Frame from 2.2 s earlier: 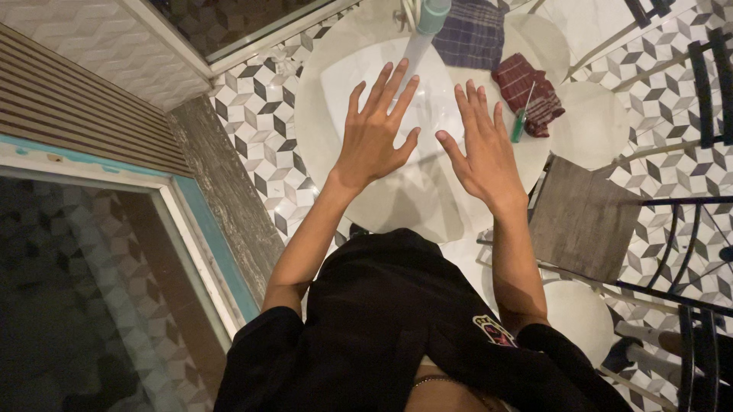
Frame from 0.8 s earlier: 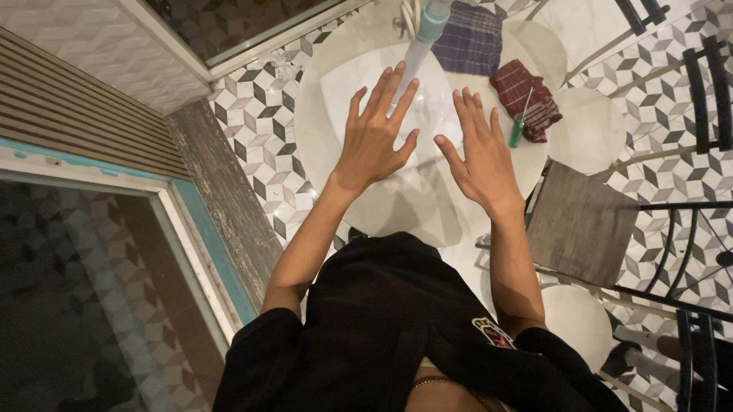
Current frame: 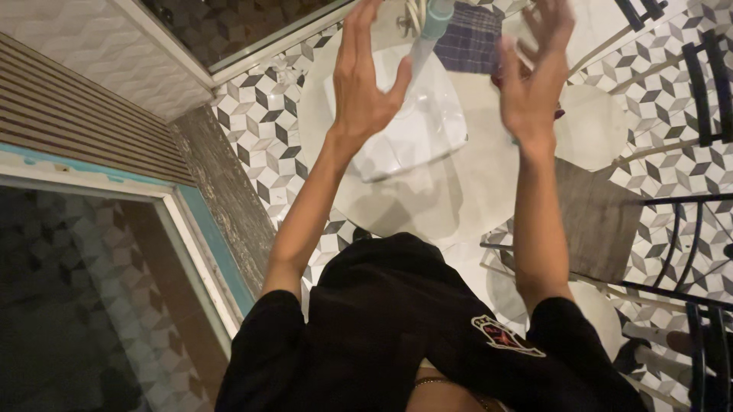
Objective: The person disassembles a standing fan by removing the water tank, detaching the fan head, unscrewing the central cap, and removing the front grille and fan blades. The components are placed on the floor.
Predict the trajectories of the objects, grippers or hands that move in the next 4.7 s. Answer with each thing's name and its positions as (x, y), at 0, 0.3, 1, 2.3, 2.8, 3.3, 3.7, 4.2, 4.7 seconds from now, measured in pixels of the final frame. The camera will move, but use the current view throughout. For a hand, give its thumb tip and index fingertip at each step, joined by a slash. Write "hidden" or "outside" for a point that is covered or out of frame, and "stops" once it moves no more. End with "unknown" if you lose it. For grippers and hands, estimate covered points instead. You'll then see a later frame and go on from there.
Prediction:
white and teal fan head with grille and control panel: hidden outside outside outside outside outside (609, 38) (566, 84) (550, 111)
left hand: (407, 58)/(376, 2) (428, 9)/outside outside outside outside (653, 20)/outside (559, 116)/(525, 81) (450, 124)/(440, 102) (423, 58)/(403, 35)
right hand: (508, 40)/outside outside outside outside unknown

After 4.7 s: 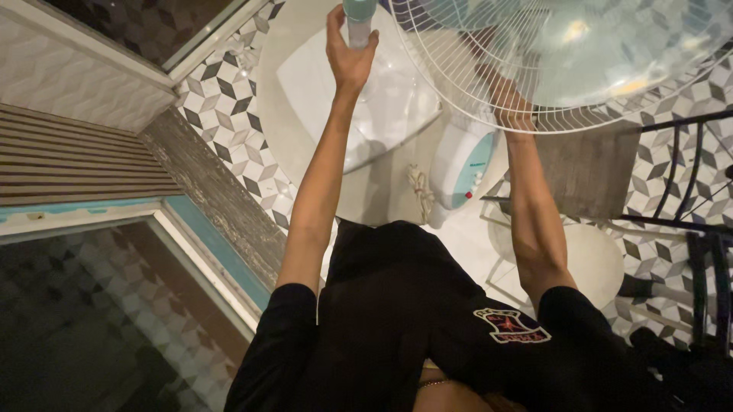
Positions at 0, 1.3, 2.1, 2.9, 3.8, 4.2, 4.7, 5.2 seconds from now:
white and teal fan head with grille and control panel: (527, 63) (472, 80) (454, 68) (433, 55) (432, 62) (417, 63) (406, 78) (406, 78)
white fan pole with teal collar: (359, 25) outside outside outside outside outside (191, 17) (244, 69)
left hand: (375, 34)/(346, 11) (309, 5)/(303, 7) (324, 54)/(320, 47) (338, 45)/(335, 48) (336, 54)/(334, 50) (343, 61)/(340, 57) (349, 72)/(347, 62) (350, 64)/(340, 36)
right hand: (497, 89)/(488, 71) (446, 105)/(444, 94) (422, 90)/(441, 83) (416, 87)/(420, 81) (415, 115)/(445, 90) (381, 141)/(415, 126) (330, 104)/(345, 74) (338, 104)/(347, 78)

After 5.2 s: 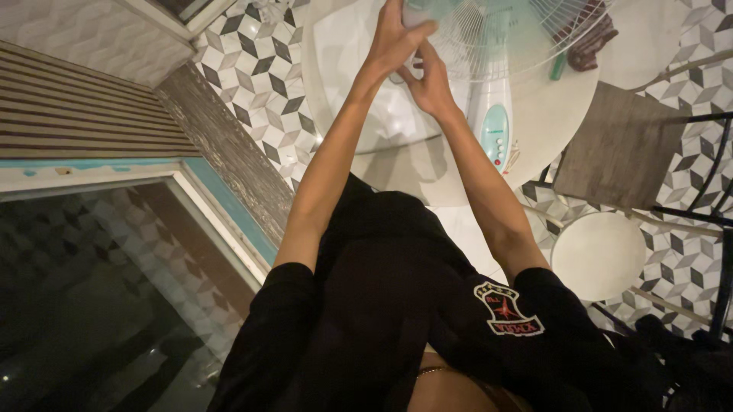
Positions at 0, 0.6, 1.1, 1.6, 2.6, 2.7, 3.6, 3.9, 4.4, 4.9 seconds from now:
white fan pole with teal collar: (419, 29) (439, 29) (447, 71) (456, 63) (402, 71) (399, 71) (404, 69) (405, 72) (399, 63) (396, 61)
square white fan base: (389, 82) (389, 82) (383, 86) (383, 84) (370, 82) stops
left hand: (430, 25)/outside (353, 52)/(315, 33) (347, 67)/(318, 66) (343, 71)/(315, 64) (322, 60)/(311, 60) (322, 57)/(303, 59) (342, 59)/(301, 39) (321, 42)/(284, 61) (324, 54)/(318, 67) (323, 54)/(314, 67)
right hand: (400, 70)/(413, 41) (408, 74)/(424, 75) (418, 110)/(436, 106) (428, 100)/(448, 97) (408, 118)/(426, 108) (406, 117)/(424, 107) (412, 103)/(433, 94) (409, 108)/(431, 101) (406, 94)/(433, 92) (404, 95)/(431, 93)

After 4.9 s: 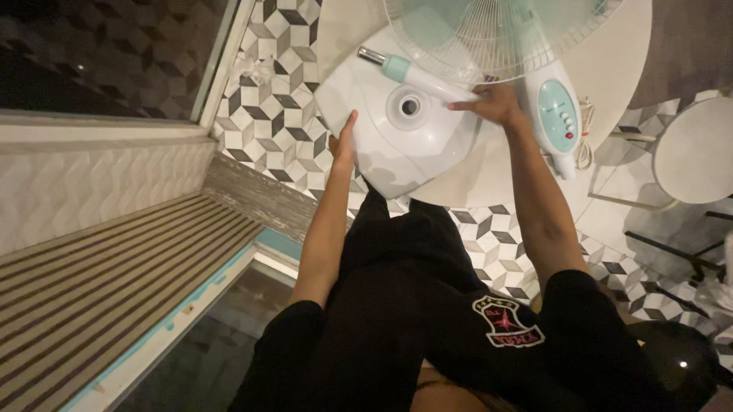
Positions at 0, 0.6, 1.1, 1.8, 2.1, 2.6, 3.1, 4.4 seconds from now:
white fan pole with teal collar: (427, 82) (424, 93) (424, 93) (421, 91) (431, 93) (438, 100) (446, 117) (448, 109)
square white fan base: (403, 111) (391, 121) (383, 123) (376, 127) (372, 139) (356, 152) (354, 154) (337, 172)
left hand: (355, 112)/(346, 121) (341, 116)/(323, 134) (333, 117)/(314, 129) (325, 112)/(315, 113) (318, 123)/(303, 135) (302, 139)/(293, 147) (300, 143)/(293, 152) (279, 178)/(268, 176)
right hand: (453, 114)/(474, 94) (443, 126)/(463, 116) (435, 125)/(451, 126) (429, 113)/(444, 113) (440, 120)/(462, 112) (444, 125)/(464, 118) (438, 139)/(465, 116) (387, 126)/(404, 133)

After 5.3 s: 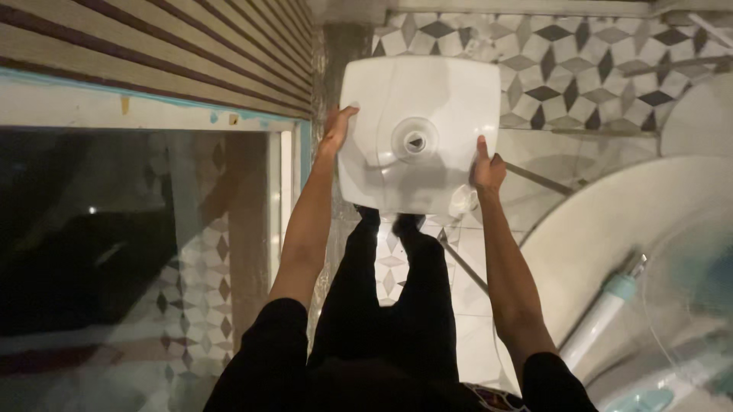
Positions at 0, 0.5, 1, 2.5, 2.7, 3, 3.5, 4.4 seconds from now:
square white fan base: (418, 137) (395, 104) (380, 90) (375, 92) (375, 92) (381, 93) stops
left hand: (358, 106)/(347, 101) (351, 95)/(344, 90) (341, 80)/(332, 82) (346, 82)/(333, 76) (346, 81)/(336, 72) (359, 87)/(353, 68) (420, 100)/(426, 86) (535, 285)/(562, 272)
right hand: (479, 137)/(481, 156) (438, 95)/(447, 96) (421, 85)/(421, 86) (399, 92)/(416, 100) (406, 89)/(423, 81) (435, 92)/(455, 82) (514, 161)/(540, 156) (564, 384)/(591, 395)

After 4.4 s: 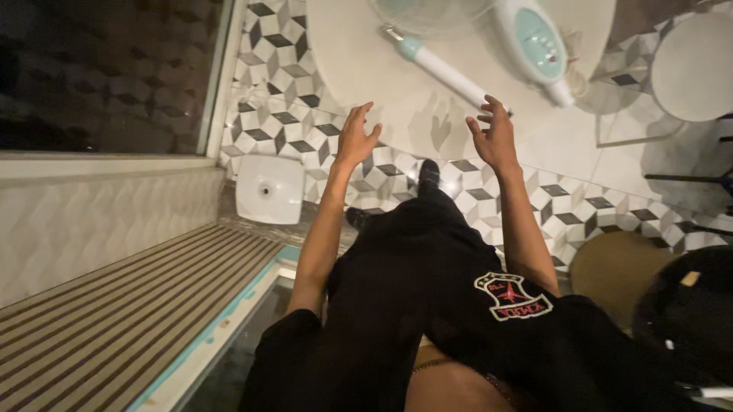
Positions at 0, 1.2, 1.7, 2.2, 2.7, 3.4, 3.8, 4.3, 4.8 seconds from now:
white and teal fan head with grille and control panel: (504, 17) (504, 17) (504, 17) outside outside outside outside outside outside
left hand: (379, 128)/(371, 105) (408, 22)/outside outside outside outside outside outside outside outside
right hand: (468, 122)/(487, 98) (515, 25)/(531, 6) (437, 83)/(456, 50) outside outside outside outside stops

